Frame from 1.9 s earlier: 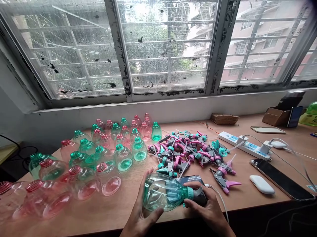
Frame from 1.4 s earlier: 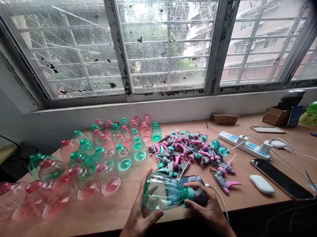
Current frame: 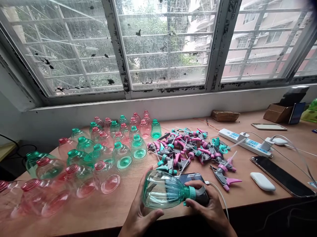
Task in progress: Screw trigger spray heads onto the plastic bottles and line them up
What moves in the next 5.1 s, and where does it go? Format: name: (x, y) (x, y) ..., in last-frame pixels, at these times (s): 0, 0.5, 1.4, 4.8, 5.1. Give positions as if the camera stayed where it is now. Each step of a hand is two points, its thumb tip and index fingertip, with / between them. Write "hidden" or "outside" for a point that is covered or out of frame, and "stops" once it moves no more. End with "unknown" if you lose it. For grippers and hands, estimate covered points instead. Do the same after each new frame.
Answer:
green bottle with spray head: (167, 190) (166, 190) (165, 193) (176, 114) (174, 116)
left hand: (159, 209)/(147, 170) (156, 205)/(148, 169) (158, 208)/(145, 169) (161, 156)/(160, 150) (162, 130)/(157, 124)
right hand: (185, 198)/(185, 188) (183, 197)/(183, 187) (183, 201)/(183, 189) (178, 109)/(179, 106) (174, 110)/(174, 107)

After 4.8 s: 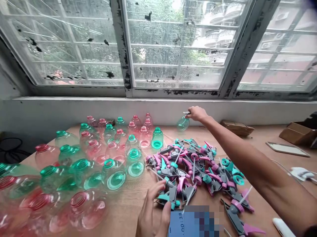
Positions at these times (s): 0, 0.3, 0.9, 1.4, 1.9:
green plastic bottle: (158, 139) (158, 138) (167, 131) (149, 234) (148, 216)
teal and grey trigger spray head: (228, 166) (228, 166) (228, 166) (228, 166) (250, 186)
left hand: (166, 192)/(164, 178) (166, 145)/(161, 136) (173, 136)/(166, 124) outside/(147, 205) outside/(144, 209)
right hand: (186, 116)/(187, 113) (181, 116)/(181, 112) (193, 131)/(191, 128) (254, 185)/(258, 177) (256, 208)/(250, 187)

